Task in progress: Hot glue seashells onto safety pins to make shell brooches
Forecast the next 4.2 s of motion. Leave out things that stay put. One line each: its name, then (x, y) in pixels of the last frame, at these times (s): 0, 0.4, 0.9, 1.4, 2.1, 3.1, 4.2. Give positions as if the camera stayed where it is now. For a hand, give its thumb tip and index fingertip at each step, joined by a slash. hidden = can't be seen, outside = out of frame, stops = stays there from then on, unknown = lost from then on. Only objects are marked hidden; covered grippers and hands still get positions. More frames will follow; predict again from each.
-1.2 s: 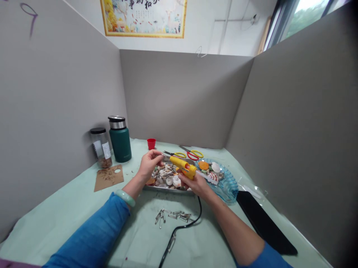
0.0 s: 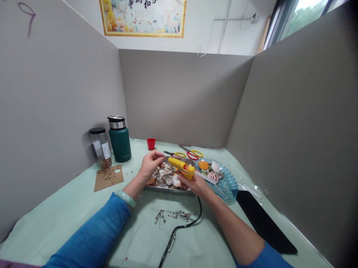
yellow hot glue gun: (182, 167) (182, 168) (181, 167) (182, 167) (182, 179) (177, 180) (177, 180)
silver safety pin: (166, 157) (165, 157) (165, 157) (165, 156) (162, 156) (170, 159) (172, 160)
round gray-white seashell: hidden hidden hidden hidden hidden (182, 151) (175, 160)
left hand: (166, 158)/(163, 157) (165, 157)/(162, 156) (166, 158)/(163, 157) (165, 157)/(162, 156) (162, 155)/(160, 155) (171, 160)/(168, 158) (173, 161)/(170, 160)
right hand: (178, 176)/(176, 176) (178, 176)/(176, 176) (178, 176)/(176, 176) (178, 176)/(176, 176) (184, 184)/(188, 180) (185, 154)/(183, 151) (178, 162)/(176, 157)

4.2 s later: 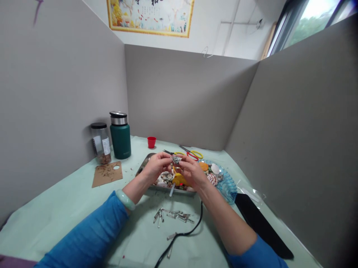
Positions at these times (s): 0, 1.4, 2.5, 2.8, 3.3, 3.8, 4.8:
right hand: (180, 162)/(177, 157) (178, 162)/(176, 158) (180, 160)/(177, 157) (181, 158)/(179, 158) (180, 158)/(176, 159) (180, 162)/(178, 163) (181, 163)/(179, 165)

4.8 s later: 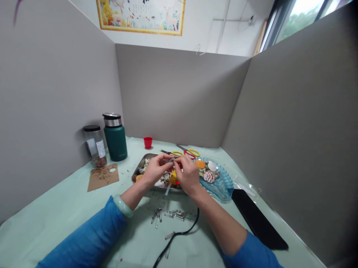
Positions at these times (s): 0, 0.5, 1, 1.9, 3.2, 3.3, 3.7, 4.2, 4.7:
left hand: (175, 163)/(173, 159) (172, 159)/(172, 156) (171, 159)/(172, 156) (171, 159)/(172, 158) (162, 161)/(164, 162) (161, 161)/(163, 162) (166, 160)/(166, 162) stops
right hand: (177, 162)/(175, 164) (176, 162)/(175, 159) (170, 165)/(173, 159) (170, 166)/(172, 160) (172, 165)/(173, 161) (173, 164)/(173, 161) (170, 166)/(172, 160) stops

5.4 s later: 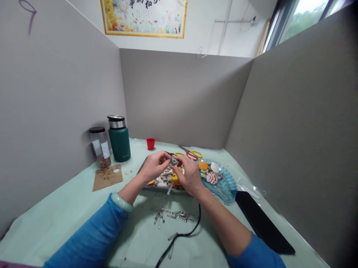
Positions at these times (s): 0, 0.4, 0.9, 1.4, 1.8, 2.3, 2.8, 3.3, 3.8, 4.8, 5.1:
round gray-white seashell: (174, 161) (171, 160) (172, 162) (173, 159) (175, 160) (176, 161) (174, 163) (177, 160) (176, 163) (171, 167) (171, 168)
left hand: (169, 161)/(170, 162) (168, 160)/(168, 160) (173, 163)/(170, 162) (173, 158)/(172, 158) (173, 163)/(174, 156) (176, 164)/(173, 161) (173, 163)/(171, 164) (161, 160)/(162, 162) (157, 165)/(157, 166) (170, 168)/(168, 169) (171, 168)/(169, 169)
right hand: (173, 167)/(174, 159) (172, 168)/(174, 161) (173, 168)/(173, 162) (177, 165)/(174, 159) (174, 165)/(177, 158) (176, 166)/(175, 158) (175, 168)/(173, 159) (179, 164)/(177, 157) (179, 165)/(176, 161) (170, 173)/(170, 164) (170, 172)/(170, 165)

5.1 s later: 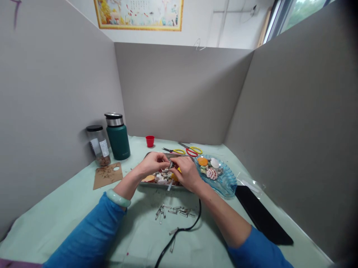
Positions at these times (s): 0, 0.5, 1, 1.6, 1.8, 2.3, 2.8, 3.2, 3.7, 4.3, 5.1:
round gray-white seashell: (171, 165) (174, 157) (173, 156) (173, 156) (174, 156) (173, 156) (175, 156) (174, 157) (176, 156) (199, 154) hidden
left hand: (171, 165)/(169, 166) (173, 157)/(173, 158) (175, 158)/(175, 151) (175, 159)/(175, 149) (176, 159)/(176, 149) (174, 157)/(175, 153) (174, 156)/(175, 155) (174, 157)/(174, 154) (175, 157)/(174, 154) (159, 147)/(157, 146) (155, 159)/(157, 159)
right hand: (170, 169)/(169, 162) (173, 163)/(174, 156) (177, 161)/(176, 155) (177, 162)/(176, 156) (176, 163)/(176, 153) (178, 159)/(176, 156) (178, 160)/(176, 158) (178, 160)/(176, 159) (177, 161)/(178, 155) (198, 156)/(196, 151) (180, 176)/(185, 174)

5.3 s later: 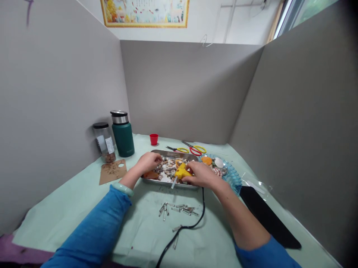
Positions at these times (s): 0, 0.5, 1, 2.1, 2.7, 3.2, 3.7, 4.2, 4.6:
yellow hot glue gun: (182, 172) (183, 172) (183, 172) (183, 172) (183, 172) (188, 161) (194, 153) (198, 151) (198, 153)
small white seashell: hidden hidden hidden (167, 160) (165, 159) (165, 156) (164, 153) (171, 156) (181, 161)
left hand: (160, 162)/(163, 163) (160, 168)/(161, 170) (158, 168)/(162, 169) (165, 162)/(166, 161) (165, 160)/(163, 162) (162, 153)/(160, 153) (161, 151)/(161, 149) (169, 157)/(168, 153) (180, 161)/(180, 162)
right hand: (183, 179)/(188, 173) (183, 180)/(187, 171) (182, 180)/(186, 171) (183, 178)/(187, 171) (183, 179)/(188, 172) (189, 167)/(188, 162) (194, 149)/(192, 152) (188, 156)/(187, 155) (182, 161)/(185, 157)

